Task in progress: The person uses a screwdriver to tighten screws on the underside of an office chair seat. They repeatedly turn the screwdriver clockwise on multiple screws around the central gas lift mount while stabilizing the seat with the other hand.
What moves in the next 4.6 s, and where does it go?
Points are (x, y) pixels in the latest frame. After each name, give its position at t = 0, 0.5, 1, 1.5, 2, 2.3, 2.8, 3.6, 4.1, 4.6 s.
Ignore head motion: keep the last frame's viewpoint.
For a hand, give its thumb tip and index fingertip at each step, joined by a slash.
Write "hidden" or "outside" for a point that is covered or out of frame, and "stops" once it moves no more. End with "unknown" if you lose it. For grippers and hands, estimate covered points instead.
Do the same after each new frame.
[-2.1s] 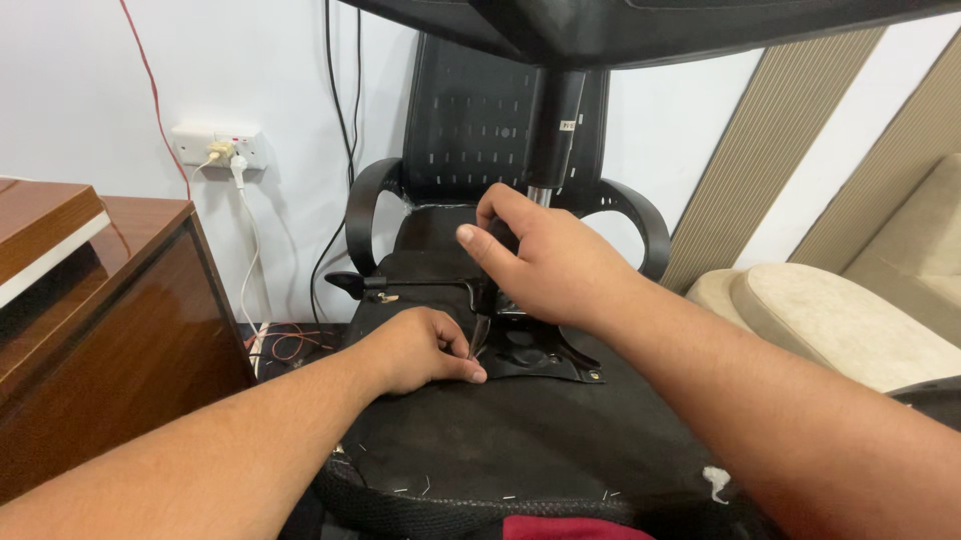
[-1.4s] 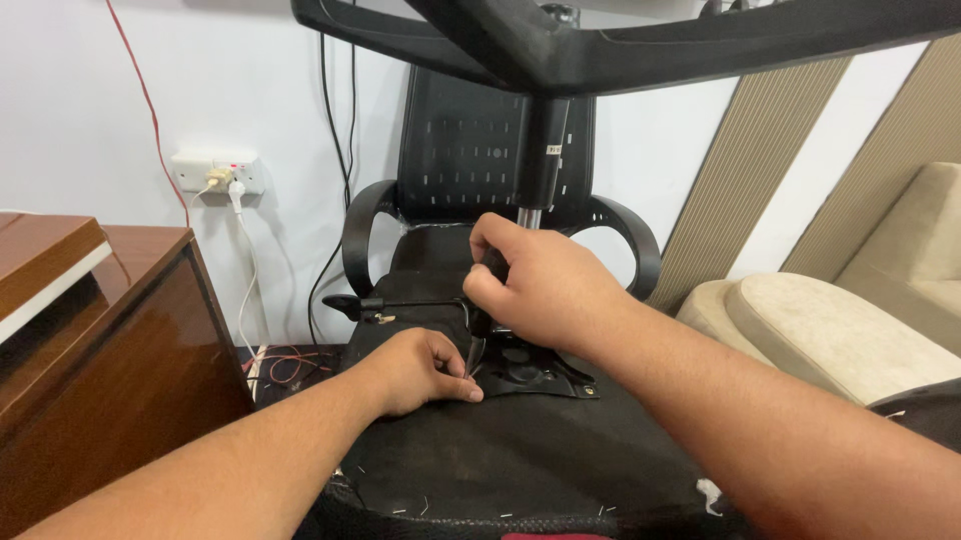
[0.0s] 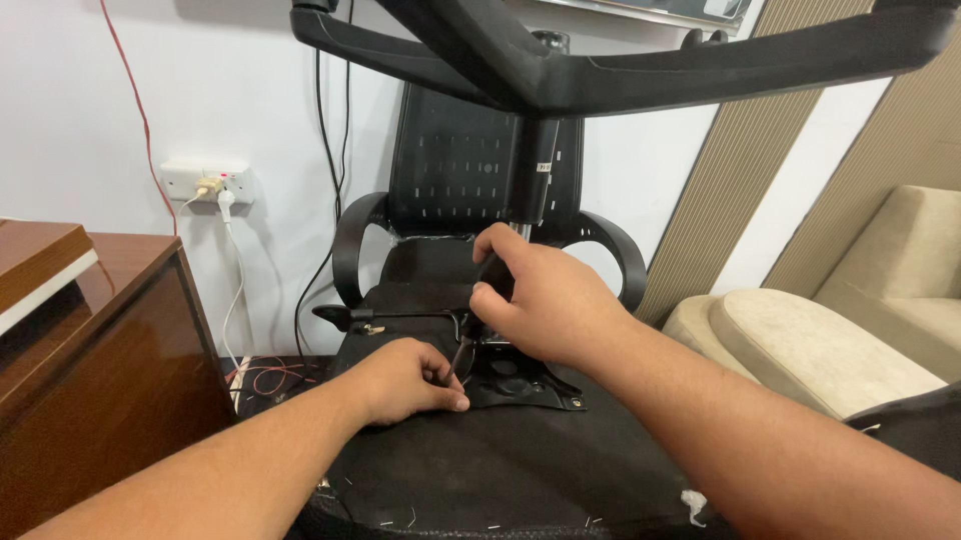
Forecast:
black-handled screwdriver: (478, 312) (551, 306) (592, 330) (590, 336) (587, 332) (579, 335) (566, 332) (494, 297) (432, 297) (440, 300)
left hand: (461, 405)/(448, 402) (449, 405)/(448, 399) (445, 406)/(441, 396) (452, 402)/(451, 393) (448, 402)/(443, 394) (436, 398)/(441, 393) (506, 369)/(497, 330) (507, 317)/(518, 223) (438, 294)/(417, 210) (448, 301)/(427, 218)
right hand: (482, 297)/(488, 257) (570, 286)/(577, 253) (606, 314)/(616, 293) (611, 321)/(617, 297) (604, 321)/(616, 296) (601, 325)/(612, 298) (586, 337)/(593, 301) (569, 378)/(573, 293) (579, 410)/(572, 360) (579, 410)/(572, 356)

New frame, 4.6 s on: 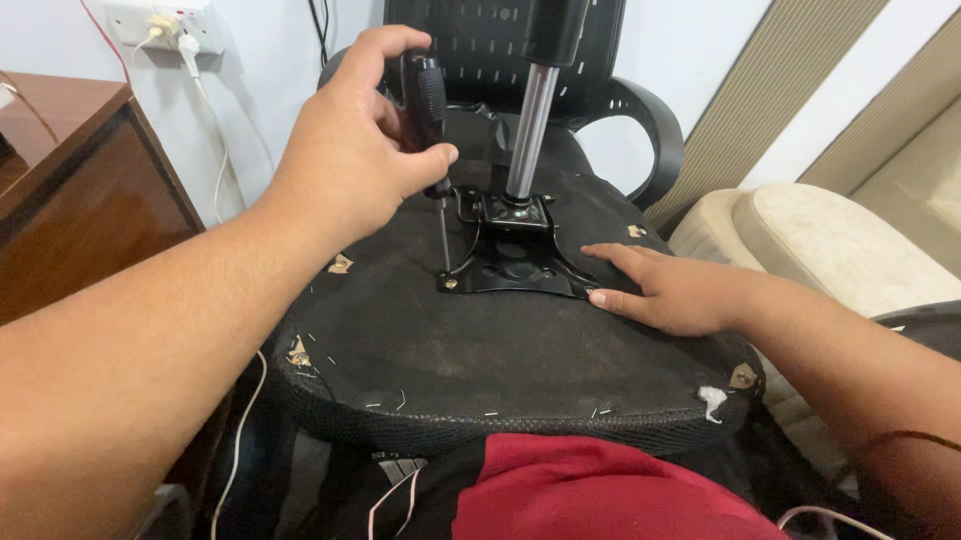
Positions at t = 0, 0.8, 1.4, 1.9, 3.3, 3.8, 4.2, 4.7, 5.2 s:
black-handled screwdriver: (435, 158) (445, 157) (437, 164) (451, 164) (444, 169) (459, 169) (443, 177) (445, 162) (444, 183)
left hand: (445, 158)/(420, 42) (458, 167)/(440, 48) (437, 95)/(452, 30) (462, 104)/(467, 52) (447, 51)/(479, 50) (505, 109)/(449, 97) (484, 60)/(493, 63) (472, 73)/(478, 79) (477, 111)/(440, 124)

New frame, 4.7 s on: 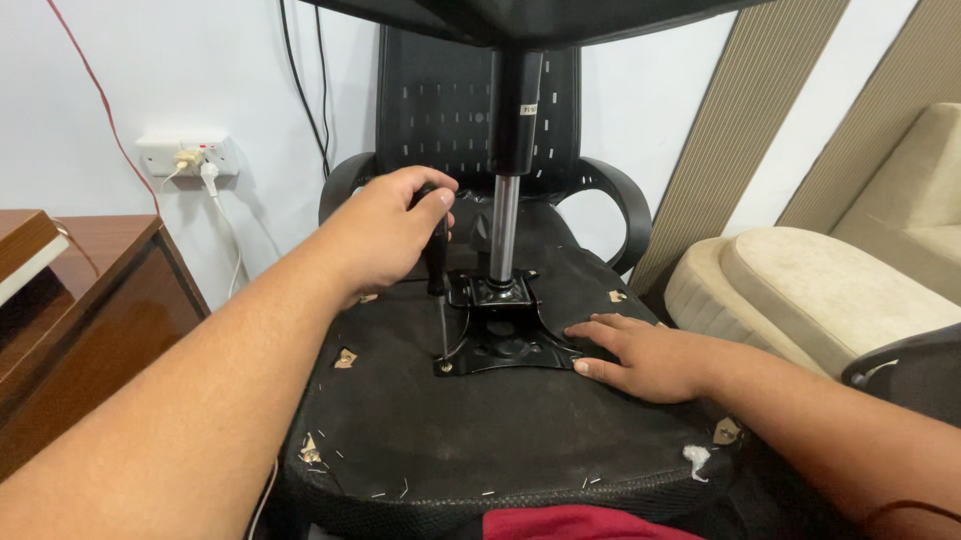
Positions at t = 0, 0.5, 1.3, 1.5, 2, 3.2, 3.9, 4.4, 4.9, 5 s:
black-handled screwdriver: (435, 266) (436, 285) (430, 280) (432, 270) (433, 298) (443, 299) (452, 283) (460, 287) (446, 282) (443, 274)
left hand: (450, 195)/(457, 194) (458, 223)/(428, 236) (452, 172)/(444, 216) (431, 173)/(460, 194) (461, 207)/(447, 215) (487, 196)/(477, 238) (462, 172)/(504, 205) (506, 244)/(465, 229) (460, 177)/(479, 198) (440, 176)/(475, 189)
right hand: (579, 367)/(570, 330) (577, 371)/(565, 320) (488, 403)/(481, 345) (481, 401)/(475, 342) (432, 389)/(442, 346) (434, 369)/(443, 353) stops

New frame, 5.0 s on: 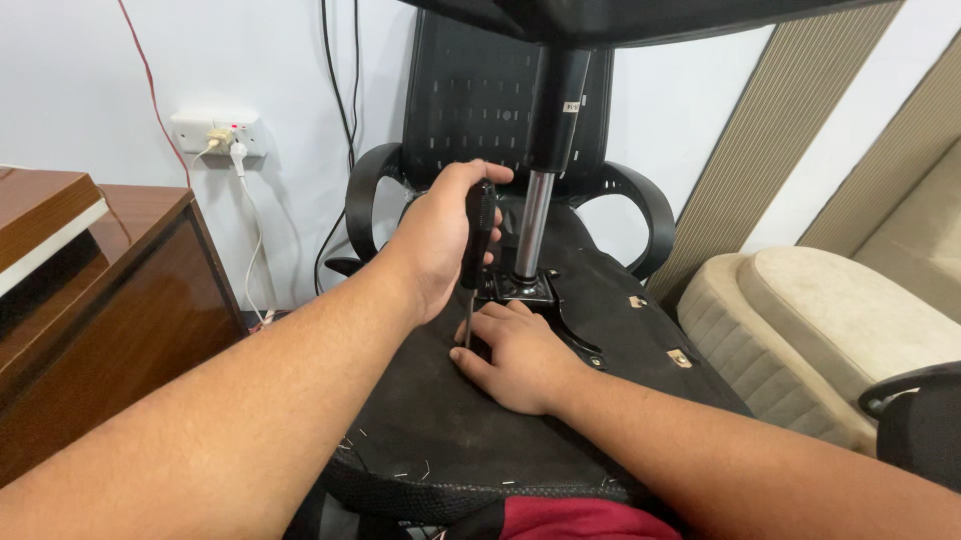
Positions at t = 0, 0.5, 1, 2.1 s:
black-handled screwdriver: (473, 264) (474, 283) (479, 285) (479, 267)
left hand: (480, 166)/(511, 183) (516, 208)/(511, 199) (515, 182)/(534, 182) (515, 193)/(512, 196)

